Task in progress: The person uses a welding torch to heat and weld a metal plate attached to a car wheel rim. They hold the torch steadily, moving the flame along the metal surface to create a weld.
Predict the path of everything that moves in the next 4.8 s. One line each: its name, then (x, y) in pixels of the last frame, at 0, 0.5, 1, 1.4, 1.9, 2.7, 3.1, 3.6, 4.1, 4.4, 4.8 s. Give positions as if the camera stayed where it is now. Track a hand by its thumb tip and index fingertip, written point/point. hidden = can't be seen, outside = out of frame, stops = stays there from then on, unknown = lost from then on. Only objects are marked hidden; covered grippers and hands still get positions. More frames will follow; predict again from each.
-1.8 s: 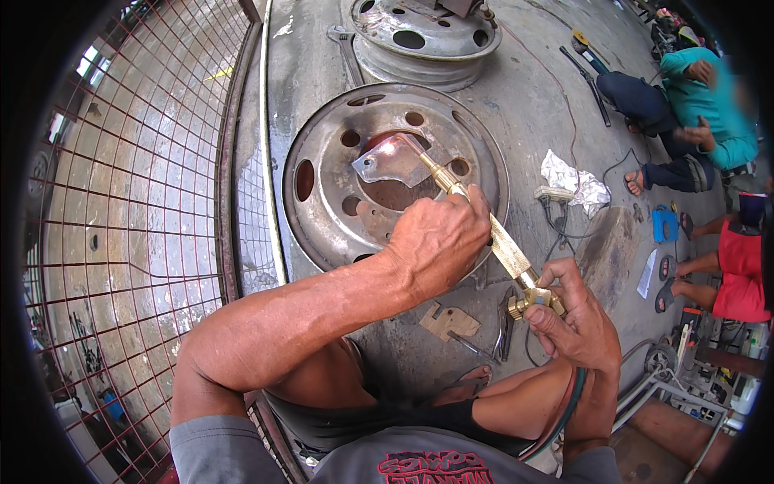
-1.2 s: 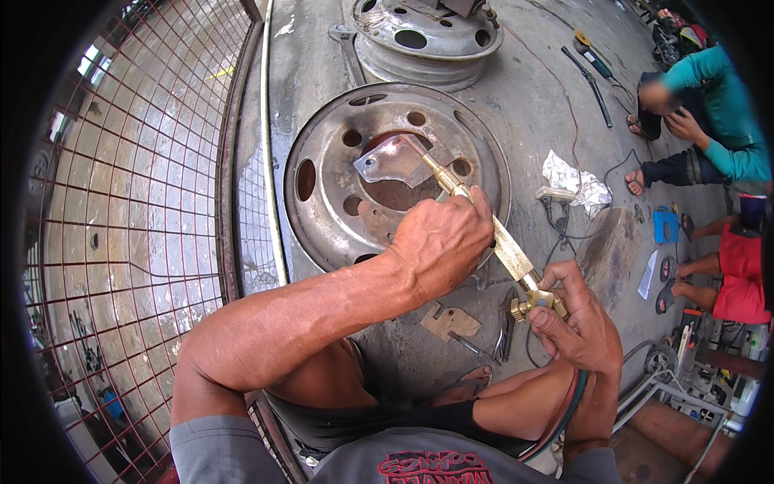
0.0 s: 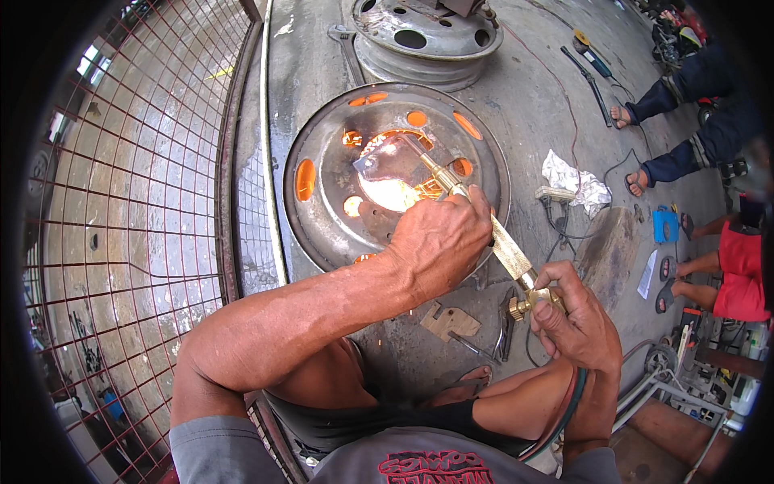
left hand: (459, 234)/(457, 210) (461, 231)/(457, 208) (460, 233)/(457, 198) (461, 234)/(459, 206) (462, 234)/(458, 202) (461, 237)/(459, 212) (465, 236)/(463, 206) (462, 238)/(460, 214) (468, 238)/(468, 194) stops
right hand: (535, 303)/(536, 287) (533, 302)/(536, 285) (532, 302)/(537, 285) (527, 310)/(542, 287) (523, 315)/(544, 285) unknown

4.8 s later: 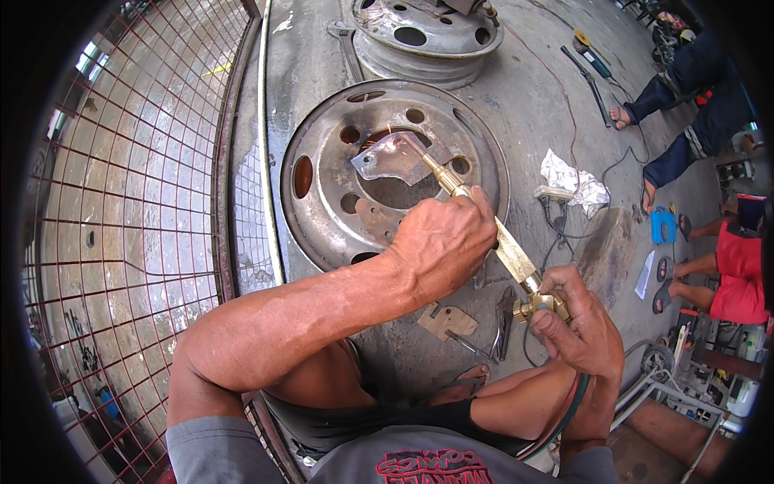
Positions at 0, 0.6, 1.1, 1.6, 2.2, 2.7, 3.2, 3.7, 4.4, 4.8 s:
left hand: (469, 237)/(468, 196) (472, 234)/(465, 203) (472, 234)/(467, 199) (472, 233)/(468, 196) (470, 235)/(472, 190) (468, 237)/(472, 189) (469, 236)/(470, 191) (469, 235)/(468, 192) (467, 236)/(463, 208) (464, 235)/(462, 212)

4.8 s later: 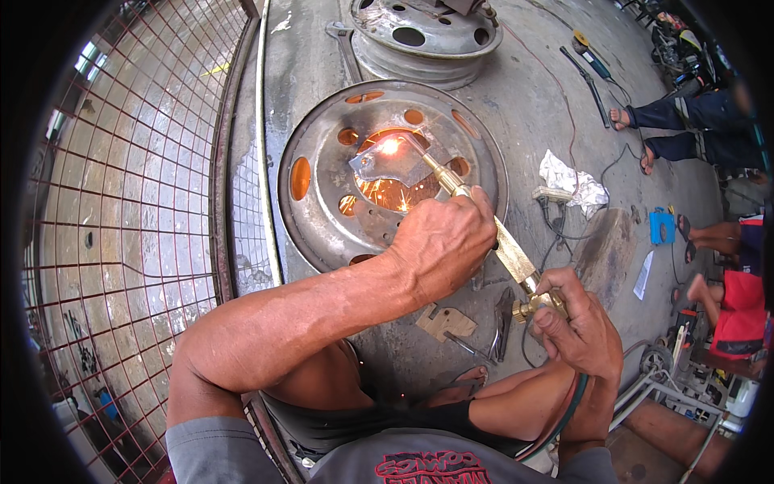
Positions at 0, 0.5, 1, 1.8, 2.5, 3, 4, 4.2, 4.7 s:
left hand: (463, 237)/(460, 214) (466, 238)/(470, 192) (463, 240)/(460, 210) (461, 239)/(459, 210) (463, 238)/(461, 213) (463, 238)/(461, 213) (461, 244)/(459, 216) (463, 242)/(460, 210) (460, 239)/(458, 206)

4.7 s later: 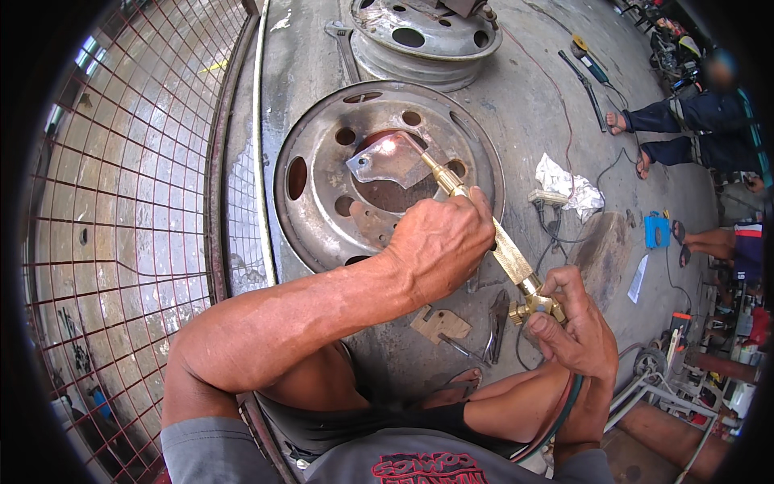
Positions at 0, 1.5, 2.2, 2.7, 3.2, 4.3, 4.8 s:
left hand: (458, 241)/(456, 208) (458, 238)/(458, 210) (456, 237)/(455, 212) (455, 236)/(455, 209) (455, 236)/(454, 205) (458, 237)/(455, 205) (459, 239)/(462, 191)
right hand: (526, 318)/(545, 293) (537, 307)/(536, 293) (536, 307)/(535, 292) (535, 306)/(534, 290) (534, 307)/(536, 291) (535, 307)/(531, 288) (526, 315)/(541, 288)

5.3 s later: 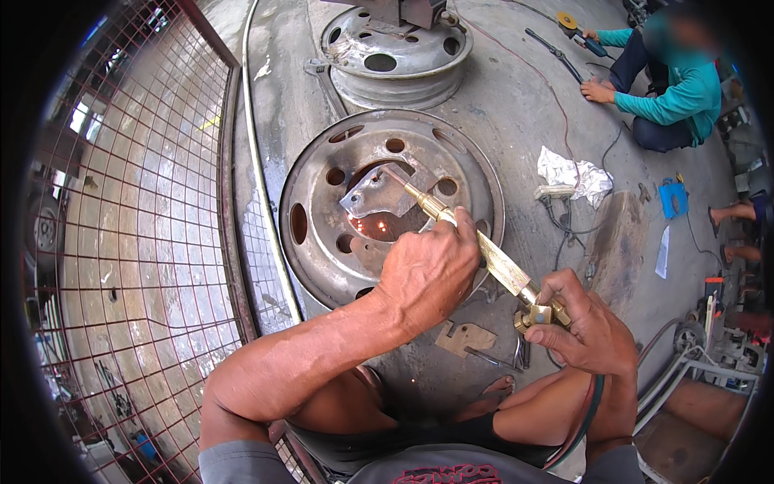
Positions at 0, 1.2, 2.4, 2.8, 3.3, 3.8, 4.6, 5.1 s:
brass gas welding torch: (487, 250) (485, 230) (474, 224) stops
left hand: (454, 258)/(452, 212) (459, 257)/(456, 194) unknown
right hand: (526, 336)/(544, 297) (539, 328)/(543, 290) (531, 325)/(535, 283) stops

